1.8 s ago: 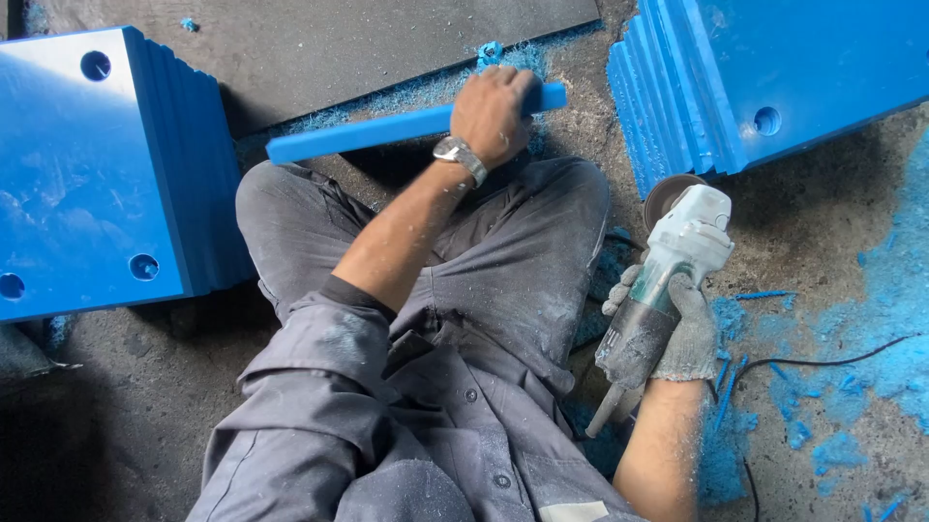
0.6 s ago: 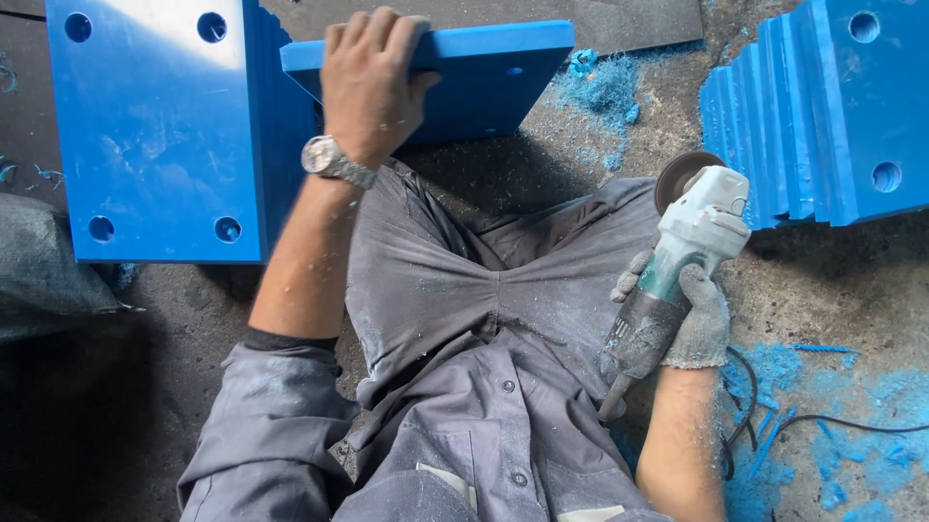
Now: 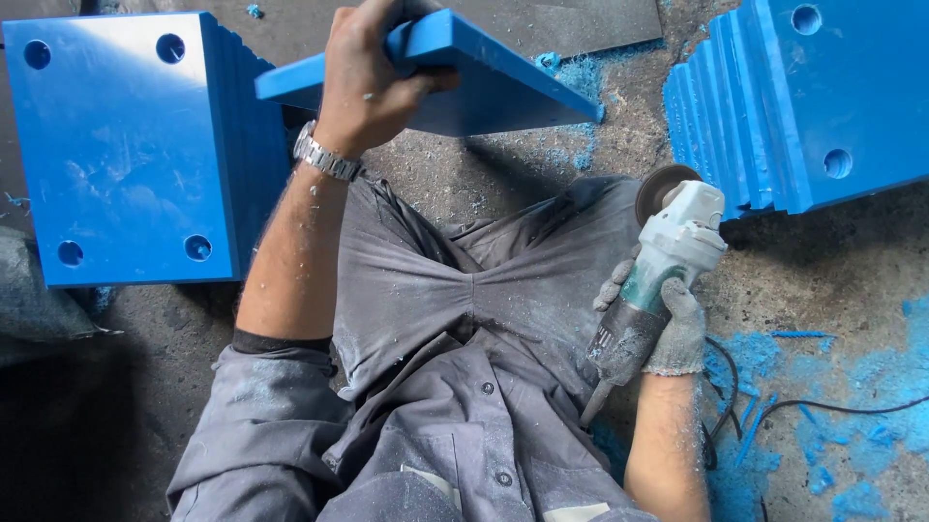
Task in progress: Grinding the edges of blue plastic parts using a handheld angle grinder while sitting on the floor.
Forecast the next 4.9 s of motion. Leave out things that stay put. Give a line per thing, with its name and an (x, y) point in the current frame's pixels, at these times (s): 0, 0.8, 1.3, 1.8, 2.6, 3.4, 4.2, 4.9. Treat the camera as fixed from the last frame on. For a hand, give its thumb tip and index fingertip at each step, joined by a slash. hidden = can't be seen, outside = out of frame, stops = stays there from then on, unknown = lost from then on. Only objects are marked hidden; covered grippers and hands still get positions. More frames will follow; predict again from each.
white and green angle grinder: (658, 273) (562, 208) (522, 153) (626, 211) (768, 306) (772, 283) (660, 298) (660, 298)
blue plastic plate with four holes: (433, 80) (448, 116) (440, 117) (448, 101) (445, 71) (399, 75) (435, 137) (137, 244)
left hand: (439, 80)/(424, 14) (351, 138)/(341, 112) (344, 143)/(331, 113) (452, 108)/(443, 51) (357, 63)/(342, 23) (296, 83)/(237, 53) (325, 128)/(308, 121) (166, 367)/(112, 348)
right hand: (670, 288)/(639, 249) (619, 224)/(606, 194) (596, 174)/(587, 154) (702, 223)/(666, 206) (730, 316)/(736, 296) (691, 289)/(757, 277) (614, 145)/(552, 151) (350, 195)/(343, 155)

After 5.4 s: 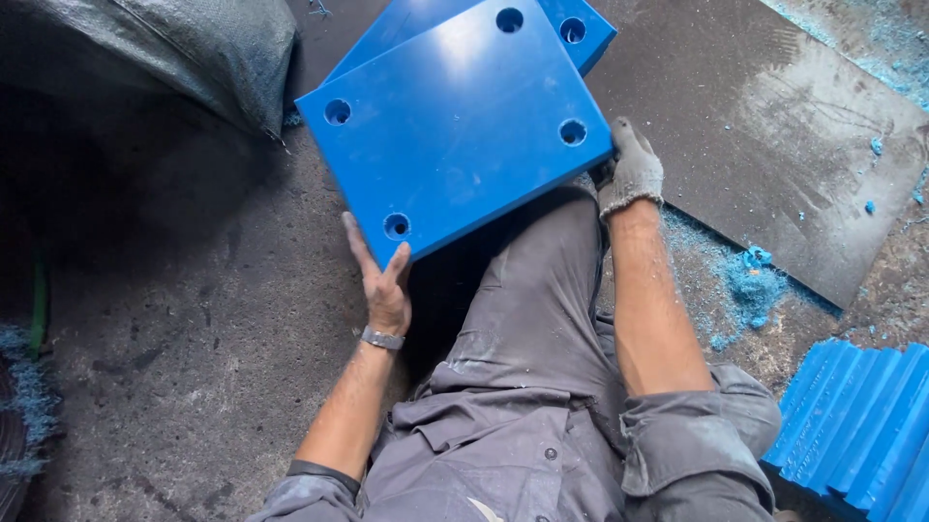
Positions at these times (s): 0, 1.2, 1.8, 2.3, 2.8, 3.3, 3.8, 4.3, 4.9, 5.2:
blue plastic plate with four holes: (453, 123) (525, 83) stops
blue plastic plate with four holes: outside outside outside (761, 432) (666, 327) (694, 294) (690, 270) (691, 264) (699, 291) (698, 296)
left hand: (405, 254)/(345, 216) (541, 237)/(514, 198) (779, 494)/(769, 469) (812, 444)/(798, 406) (680, 307)/(666, 270) (723, 300)/(725, 234) (718, 280)/(738, 246) (715, 283)/(738, 252) (725, 300)/(740, 267) (721, 303)/(737, 268)
right hand: (617, 127)/(621, 123) (786, 376)/(823, 374) outside outside (821, 489)/(818, 486) (913, 453)/(888, 436) outside outside outside outside

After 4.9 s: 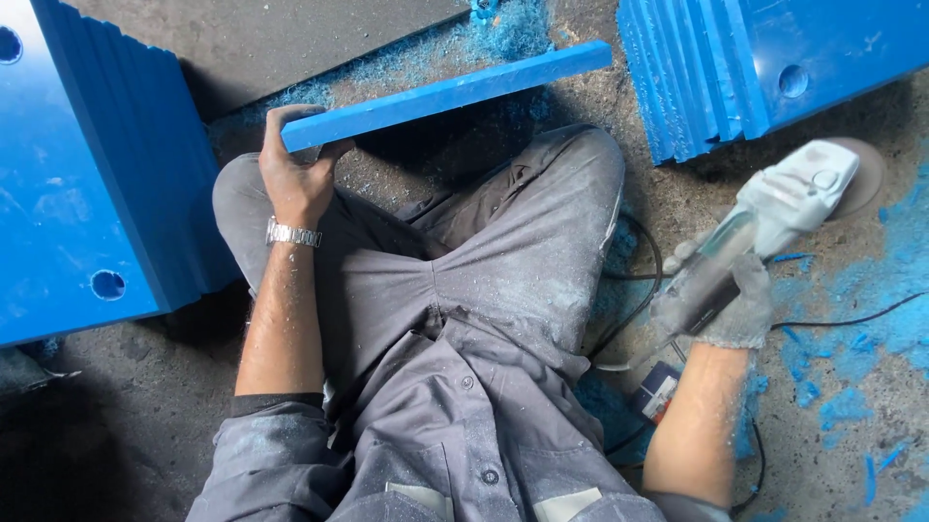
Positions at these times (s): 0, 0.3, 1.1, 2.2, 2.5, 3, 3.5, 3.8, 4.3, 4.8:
white and green angle grinder: (755, 235) (683, 173) (630, 143) (536, 146) (580, 142) (382, 173) (279, 204) (302, 204) (316, 213) (268, 226)
blue plastic plate with four holes: (447, 97) (443, 102) (442, 102) (435, 99) (431, 102) (408, 96) (421, 88) (418, 89) (416, 90) (420, 82)
left hand: (352, 140)/(311, 112) (353, 145)/(311, 116) (351, 148)/(309, 120) (347, 149)/(305, 121) (347, 149)/(306, 121) (329, 144)/(288, 121) (320, 147)/(295, 112) (320, 151)/(297, 113) (330, 149)/(300, 110) (336, 131)/(301, 108)
right hand: (741, 260)/(720, 224) (697, 182)/(667, 155) (631, 150)/(622, 127) (535, 165)/(530, 150) (584, 151)/(579, 139) (415, 194)/(418, 181) (340, 210)/(350, 192) (377, 196)/(383, 186) (392, 197)/(395, 193) (325, 209)/(330, 205)

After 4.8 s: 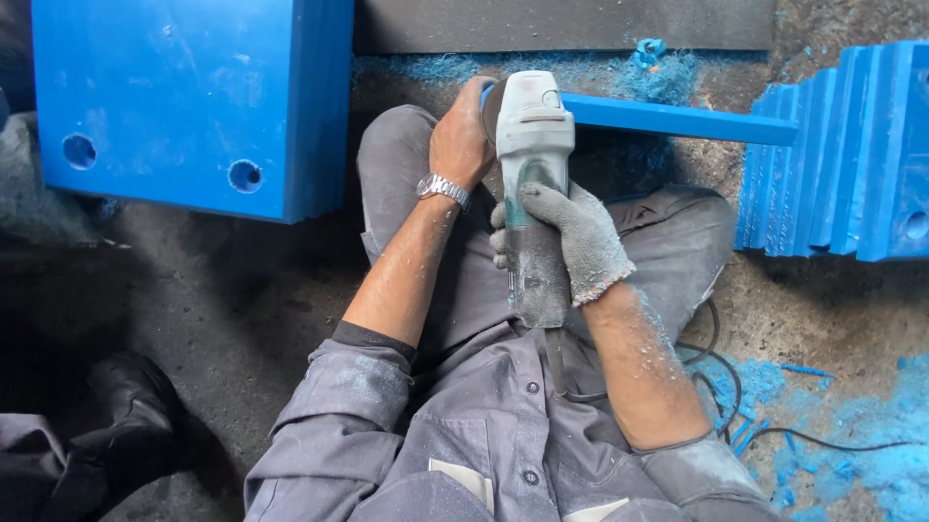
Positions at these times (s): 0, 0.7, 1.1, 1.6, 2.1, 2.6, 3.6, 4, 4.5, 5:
white and green angle grinder: (534, 191) (832, 268) (799, 341) (786, 393) (784, 372) (803, 300) (791, 254) (680, 225) (739, 243) (780, 264)
blue plastic plate with four holes: (639, 116) (632, 133) (639, 141) (612, 116) (713, 102) (648, 137) (646, 133) (650, 136) (645, 137) (649, 143)
left hand: (510, 117)/(493, 83) (517, 132)/(501, 92) (592, 146)/(611, 102) (719, 150)/(745, 124) (629, 87)/(641, 47) (567, 148)/(564, 109) (567, 141)/(564, 104) (572, 151)/(567, 108) (568, 151)/(562, 110) (568, 155)/(563, 116)
right hand: (529, 190)/(515, 185) (868, 258)/(815, 239) (817, 357)/(778, 315) (803, 409)/(766, 358) (778, 397)/(758, 342) (798, 326)/(770, 277) (783, 265)/(758, 237) (661, 253)/(655, 225) (726, 255)/(714, 229) (779, 267)/(740, 245)

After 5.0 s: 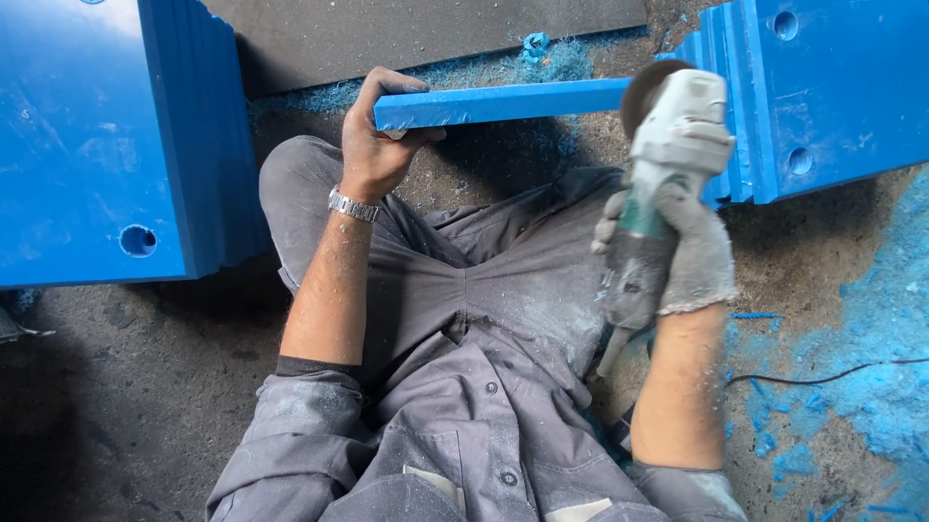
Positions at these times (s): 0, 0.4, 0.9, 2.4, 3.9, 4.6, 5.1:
white and green angle grinder: (660, 191) (671, 202) (530, 207) (463, 198) (644, 200) (683, 283) (683, 293)
blue plastic plate with four holes: (515, 101) (521, 107) (506, 115) (527, 87) (525, 97) (517, 76) (467, 61)
left hand: (444, 133)/(420, 95) (440, 132)/(415, 96) (420, 133)/(409, 96) (425, 114)/(410, 79) (422, 118)/(420, 80) (444, 81)/(460, 26) (597, 57)/(599, 14)
right hand: (654, 194)/(625, 182) (684, 200)/(656, 169) (516, 214)/(508, 194) (447, 221)/(448, 197) (666, 177)/(612, 176) (706, 270)/(672, 250) (705, 286)/(668, 260)

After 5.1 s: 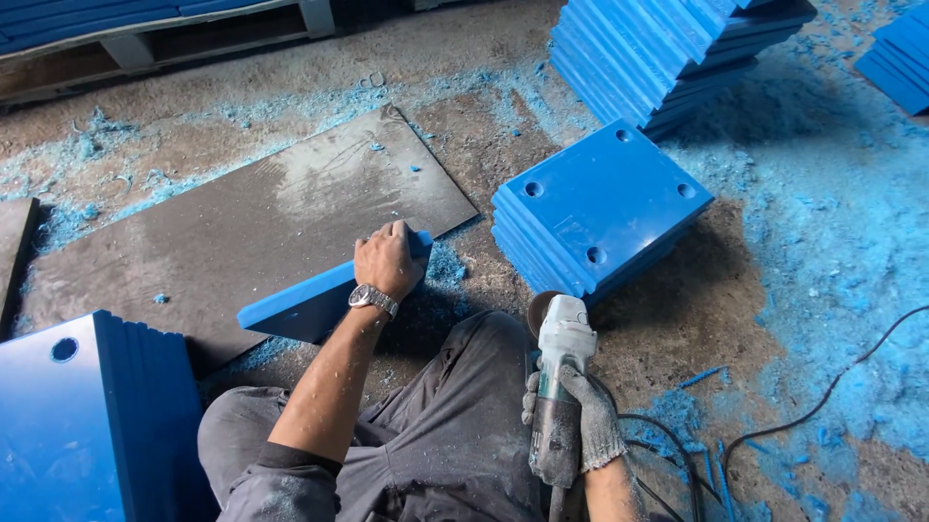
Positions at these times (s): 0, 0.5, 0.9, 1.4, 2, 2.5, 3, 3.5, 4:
white and green angle grinder: (560, 384) (570, 385) (527, 372) (498, 361) (508, 304) (508, 293) (449, 314) (470, 310) (442, 316)
blue plastic plate with four holes: (331, 294) (406, 285) (365, 314) (379, 312) (382, 303) (381, 304) (375, 306) stops
left hand: (417, 256)/(404, 236) (338, 299)/(320, 281) (292, 352)/(279, 334) (316, 351)/(305, 331) (321, 345)/(295, 333) stops
right hand: (566, 371)/(541, 363) (570, 386)/(547, 364) (529, 381)/(507, 366) (493, 359)/(486, 349) (504, 298)/(499, 294) (503, 284)/(497, 281) (435, 315)/(438, 310) (458, 302)/(458, 302) (436, 307)/(431, 307)

